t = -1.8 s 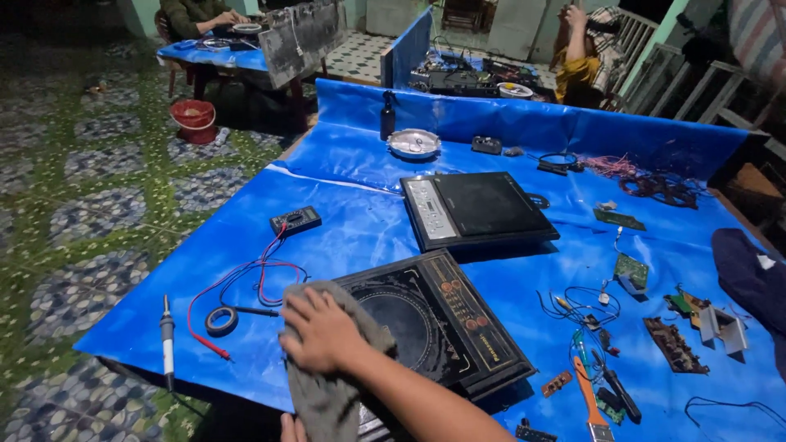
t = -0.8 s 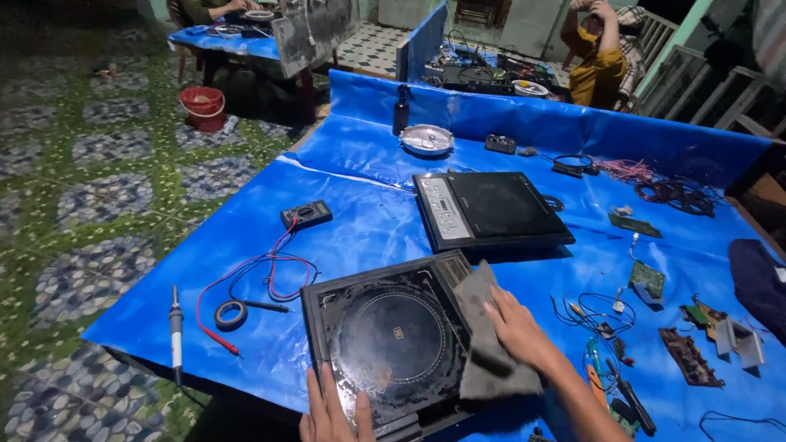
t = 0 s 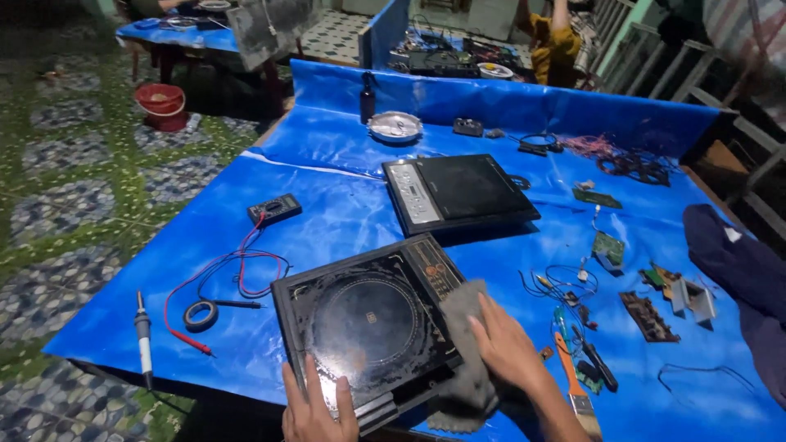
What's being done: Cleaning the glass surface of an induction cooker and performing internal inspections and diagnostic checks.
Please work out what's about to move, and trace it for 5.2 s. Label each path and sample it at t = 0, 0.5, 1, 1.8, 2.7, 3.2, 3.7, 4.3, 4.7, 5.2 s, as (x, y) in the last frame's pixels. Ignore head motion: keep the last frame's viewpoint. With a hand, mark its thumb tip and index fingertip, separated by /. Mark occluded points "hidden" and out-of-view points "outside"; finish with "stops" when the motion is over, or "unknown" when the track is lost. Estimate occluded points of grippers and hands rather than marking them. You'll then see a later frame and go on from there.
grey cleaning cloth: (467, 359) (474, 353) (494, 367) (580, 346) (590, 348) stops
black glass cooker top cover: (377, 329) (379, 332) (388, 334) (402, 332) (390, 327) (392, 328) (389, 327) (388, 314) (392, 319) (413, 325)
left hand: (343, 378)/(310, 356) (343, 381)/(314, 355) (333, 379)/(286, 368) (319, 377)/(297, 369) (327, 372)/(309, 363) (323, 370)/(305, 367) (338, 371)/(296, 359) (343, 352)/(295, 330) (343, 379)/(296, 351) (341, 395)/(305, 366)
right hand: (469, 318)/(478, 291) (462, 316)/(470, 284) (497, 332)/(502, 311) (595, 314)/(628, 302) (471, 330)/(481, 307) (473, 328)/(478, 310) (476, 326)/(481, 313) (479, 320)/(480, 312) (488, 311)/(493, 307) (519, 316)/(524, 295)

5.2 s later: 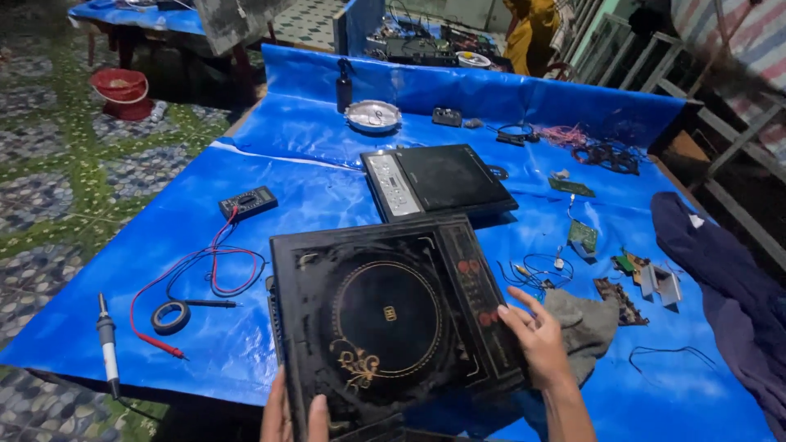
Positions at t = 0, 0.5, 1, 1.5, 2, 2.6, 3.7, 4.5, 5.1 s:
grey cleaning cloth: (580, 329) (580, 329) (580, 329) (562, 338) (506, 300) (388, 271) (259, 312) (272, 343) (306, 311)
black glass cooker top cover: (395, 322) (336, 333) (326, 347) (346, 341) stops
left hand: (323, 398)/(284, 369) (217, 410)/(204, 396) (220, 417)/(212, 418) (238, 410)/(234, 404) (238, 409)/(233, 400) (237, 409)/(231, 400) (238, 412)/(231, 398) (238, 411)/(235, 402) (232, 413)/(246, 399)
right hand: (501, 309)/(505, 289) (444, 306)/(440, 294) (410, 309)/(418, 294) (539, 362)/(563, 337) (519, 312)/(527, 298) (383, 303)/(377, 272) (258, 349)/(249, 313) (287, 401)/(273, 355) (319, 355)/(308, 319)

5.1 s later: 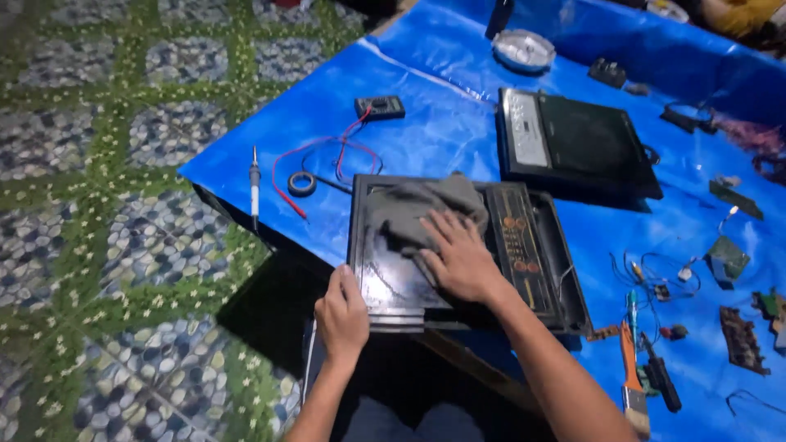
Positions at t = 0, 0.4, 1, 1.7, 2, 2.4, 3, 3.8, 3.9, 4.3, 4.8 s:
grey cleaning cloth: (427, 215) (427, 208) (474, 220) (542, 207) (649, 160) (640, 199) (554, 239) (510, 247) (517, 233) (507, 254) (697, 321)
black glass cooker top cover: (445, 254) (447, 251) (448, 252) (455, 256) (489, 222) (546, 237) (490, 253) (483, 257) (486, 252) (485, 254) (480, 261)
left hand: (345, 272)/(352, 269) (346, 268)/(360, 282) (349, 272)/(354, 268) (353, 273)/(353, 265) (353, 252)/(362, 252) (355, 184)/(386, 157) (379, 199)/(369, 183) (384, 207)/(384, 203) (388, 208)/(386, 205) (385, 202)/(385, 198) (397, 195)/(392, 204)
right hand: (421, 260)/(418, 226) (419, 241)/(421, 209) (444, 273)/(450, 238) (546, 203)/(548, 204) (667, 167)/(653, 165) (744, 204)/(720, 158) (593, 252)/(591, 245) (498, 249)/(500, 224) (502, 243)/(507, 218) (500, 256)/(494, 236) (628, 281)/(637, 281)

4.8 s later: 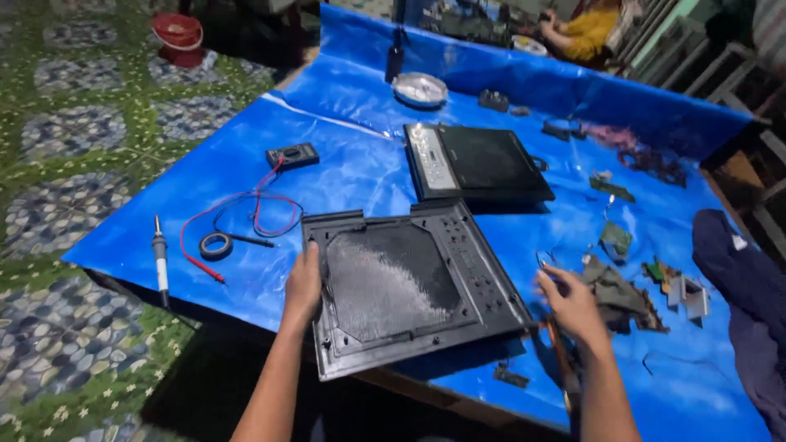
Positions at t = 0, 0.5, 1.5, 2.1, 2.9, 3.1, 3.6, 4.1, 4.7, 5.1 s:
black glass cooker top cover: (408, 285) (407, 286) (567, 100) (480, 132) (468, 150) stops
cooker base with circuit boards and fan: (420, 304) (420, 304) (420, 304) (420, 304) (420, 304) (418, 302) (404, 313) (396, 340) (402, 345) (412, 322)
left hand: (312, 239)/(312, 247) (290, 238)/(299, 243) (245, 300)/(257, 285) (241, 297)/(257, 285) (278, 310)/(283, 297) (316, 313)/(318, 307) (333, 362)/(343, 404) (421, 420)/outside (290, 356)/(305, 371) (331, 367)/(340, 395)
right hand: (535, 274)/(543, 271) (493, 267)/(496, 276) (615, 129)/(618, 156) (473, 149)/(472, 150) (471, 228)/(481, 217) (478, 265)/(483, 255) (460, 230)/(453, 245) (419, 213)/(409, 226) (475, 263)/(478, 246) (444, 224)/(439, 216)

